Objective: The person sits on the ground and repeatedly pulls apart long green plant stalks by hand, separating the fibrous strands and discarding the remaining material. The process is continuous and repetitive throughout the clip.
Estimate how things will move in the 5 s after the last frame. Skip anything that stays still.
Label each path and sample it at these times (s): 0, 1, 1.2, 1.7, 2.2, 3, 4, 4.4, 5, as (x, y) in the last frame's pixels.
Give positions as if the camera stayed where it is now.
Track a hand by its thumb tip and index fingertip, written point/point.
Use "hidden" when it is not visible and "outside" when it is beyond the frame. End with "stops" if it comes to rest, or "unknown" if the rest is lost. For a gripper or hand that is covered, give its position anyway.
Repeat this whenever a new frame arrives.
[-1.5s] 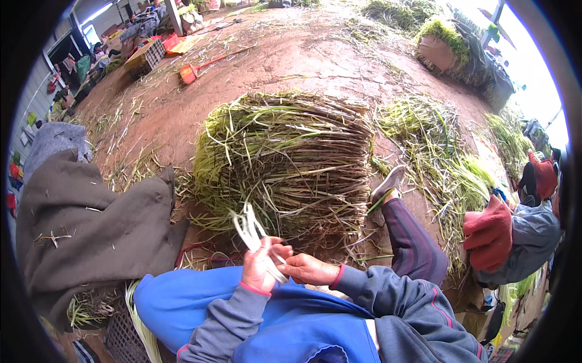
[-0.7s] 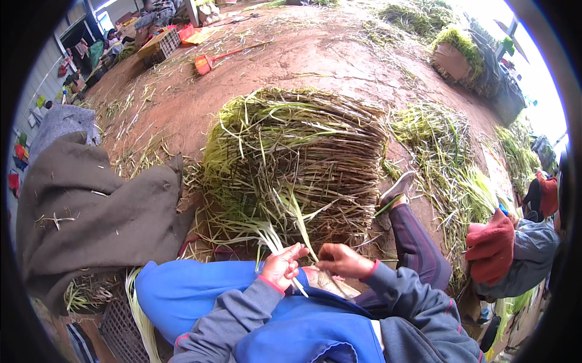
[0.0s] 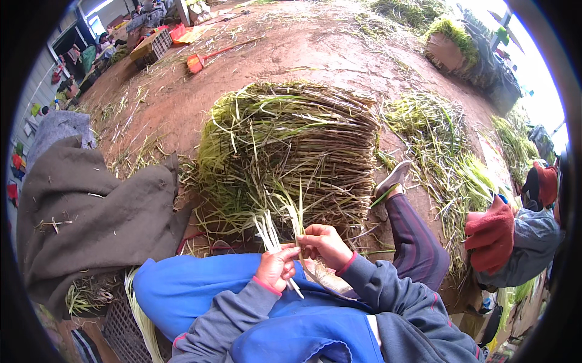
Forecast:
bunch of peeled white stalks: (272, 242) (222, 222) (243, 226) (227, 223) (239, 225) (177, 221) (260, 236) (262, 232) (224, 224)
long green plant stalk: (299, 240) (285, 235) (276, 237) (294, 227) (281, 238) (211, 180) hidden hidden hidden
long green plant stalk: hidden hidden hidden hidden hidden hidden (284, 237) (285, 227) (269, 237)
left hand: (296, 248)/(297, 246) (237, 211)/(243, 215) (263, 221)/(269, 224) (244, 216)/(249, 216) (256, 219)/(261, 220) (190, 213)/(207, 213) (283, 235)/(289, 236) (284, 237)/(290, 240) (237, 215)/(245, 216)
right hand: (299, 234)/(300, 237) (355, 239)/(362, 237) (300, 235)/(291, 246) (420, 213)/(414, 218) (326, 263)/(323, 250) (321, 188)/(326, 186) (300, 267)/(303, 257) (286, 224)/(286, 227) (387, 234)/(387, 236)

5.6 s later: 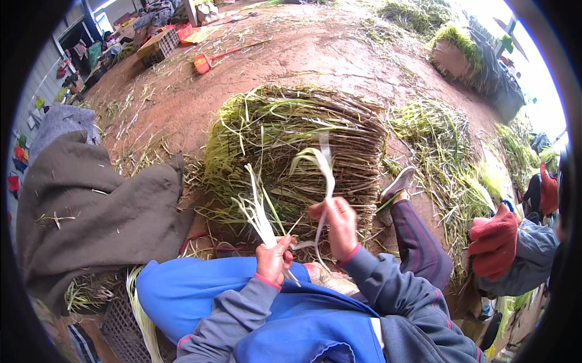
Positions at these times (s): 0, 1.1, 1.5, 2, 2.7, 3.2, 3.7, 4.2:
bunch of peeled white stalks: (266, 232) (284, 239) (241, 220) (229, 230) (277, 250) (270, 250) (252, 239) (266, 241)
long green plant stalk: (320, 227) (322, 207) (303, 186) hidden hidden hidden hidden hidden
long green plant stalk: hidden hidden hidden hidden (302, 253) (295, 252) (293, 249) (285, 242)
left hand: (289, 236)/(292, 241) (298, 249)/(304, 255) (244, 224)/(252, 234) (244, 227)/(252, 223) (300, 255)/(304, 257) (293, 253)/(295, 254) (273, 235)/(275, 236) (288, 242)/(289, 242)
right hand: (329, 198)/(320, 203) (321, 223)/(307, 233) (331, 240)/(332, 235) (328, 214)/(330, 214) (315, 288)/(314, 289) (310, 245)/(310, 248) (391, 239)/(391, 236) (296, 240)/(292, 241)

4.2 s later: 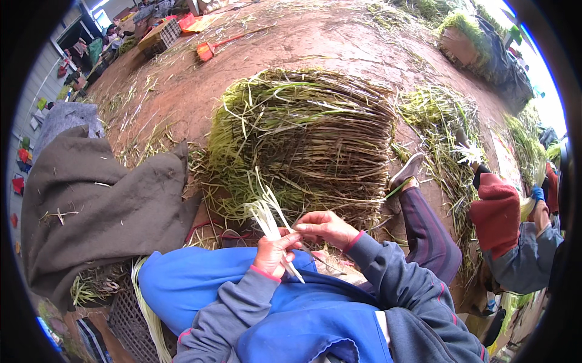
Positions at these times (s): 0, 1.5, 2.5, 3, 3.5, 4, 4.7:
bunch of peeled white stalks: (270, 229) (254, 222) (244, 218) (229, 218) (260, 227) (222, 218) (266, 229)
long green plant stalk: (290, 231) (285, 222) (292, 228) (281, 234) (302, 223) (224, 192) hidden
left hand: (293, 231)/(294, 230) (274, 211)/(276, 216) (262, 209)/(265, 213) (238, 200)/(244, 207) (274, 220)/(285, 218) (240, 208)/(254, 210) (290, 226)/(292, 228)
right hand: (301, 228)/(298, 229) (295, 229)/(296, 226) (338, 209)/(337, 215) (383, 239)/(388, 226) (313, 250)/(309, 255) (338, 201)/(340, 199) (344, 246)/(336, 237)

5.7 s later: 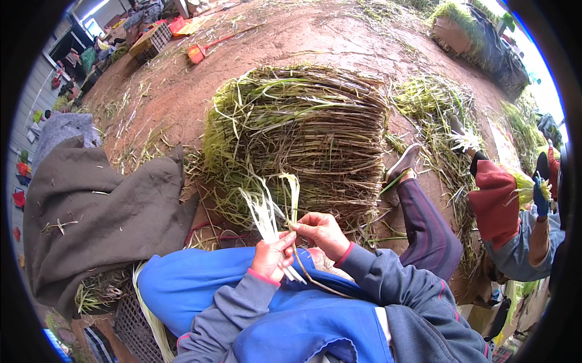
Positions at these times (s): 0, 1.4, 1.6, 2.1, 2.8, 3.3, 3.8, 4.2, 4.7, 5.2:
bunch of peeled white stalks: (268, 231) (257, 219) (261, 217) (263, 221) (208, 220) (258, 256) (196, 226) (260, 226) (268, 228) (266, 222)
long green plant stalk: (293, 229) (349, 191) (386, 185) (293, 201) (286, 176) hidden hidden hidden hidden hidden
long green plant stalk: hidden hidden hidden hidden hidden hidden (287, 208) (300, 227) (296, 229) (299, 232)
left hand: (291, 233)/(295, 233) (275, 231)/(277, 233) (271, 236)/(274, 240) (282, 227)/(291, 222) (213, 210)/(223, 208) (268, 262)/(277, 262) (205, 218)/(219, 214) (288, 226)/(286, 225) (297, 234)/(292, 232) (291, 222)/(291, 221)
right hand: (297, 223)/(297, 227) (416, 123)/(403, 125) (500, 71)/(491, 72) (286, 152)/(284, 158) (367, 253)/(369, 248) (306, 238)/(301, 234) (306, 224)/(307, 222) (316, 249)/(317, 246) (307, 240)/(305, 241) (332, 242)/(333, 241)

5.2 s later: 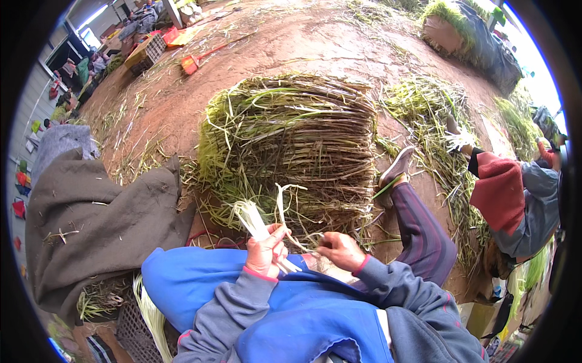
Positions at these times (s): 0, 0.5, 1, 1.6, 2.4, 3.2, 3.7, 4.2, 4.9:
bunch of peeled white stalks: (257, 229) (266, 224) (276, 220) (266, 219) (260, 211) (262, 213) (256, 213) (263, 214) (230, 212)
long green plant stalk: (291, 238) (297, 222) (308, 219) (307, 222) (364, 198) (309, 206) (292, 227) (292, 218) (296, 217)
left hand: (282, 228)/(281, 227) (296, 231)/(293, 228) (303, 221)/(303, 222) (292, 220)/(292, 220) (272, 232)/(270, 232) (285, 220)/(291, 216) (280, 210)/(283, 210) (288, 215)/(289, 213) (241, 202)/(247, 203)
right hand: (324, 246)/(326, 245) (309, 214)/(308, 216) (311, 219)/(306, 218) (312, 216)/(311, 216) (408, 128)/(399, 133) (308, 187)/(309, 194) (303, 209)/(303, 207) (297, 226)/(301, 222) (365, 216)/(367, 217)

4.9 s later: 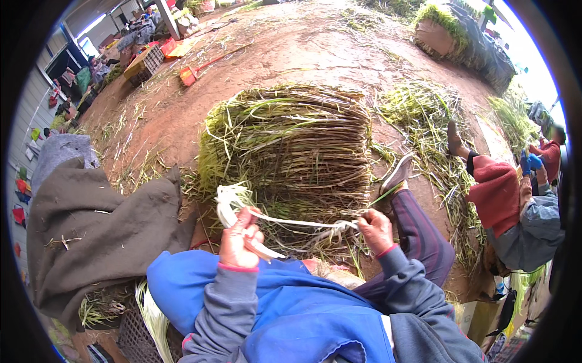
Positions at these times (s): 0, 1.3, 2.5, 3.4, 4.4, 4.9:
bunch of peeled white stalks: (231, 219) (237, 225) (268, 231) (256, 235) (262, 225) (253, 223)
long green plant stalk: (296, 222) (242, 169) hidden hidden hidden hidden
long green plant stalk: hidden hidden (295, 210) (274, 223) (280, 229) hidden
left hand: (242, 208)/(248, 210) (251, 219)/(260, 219) (289, 230)/(295, 230) (277, 232)/(282, 232) (278, 243)/(280, 241) (256, 227)/(272, 232)
right hand: (363, 220)/(364, 221) (307, 248)/(310, 250) (311, 265)/(319, 263) (345, 230)/(348, 231) (377, 109)/(359, 112) (280, 180)/(284, 182)

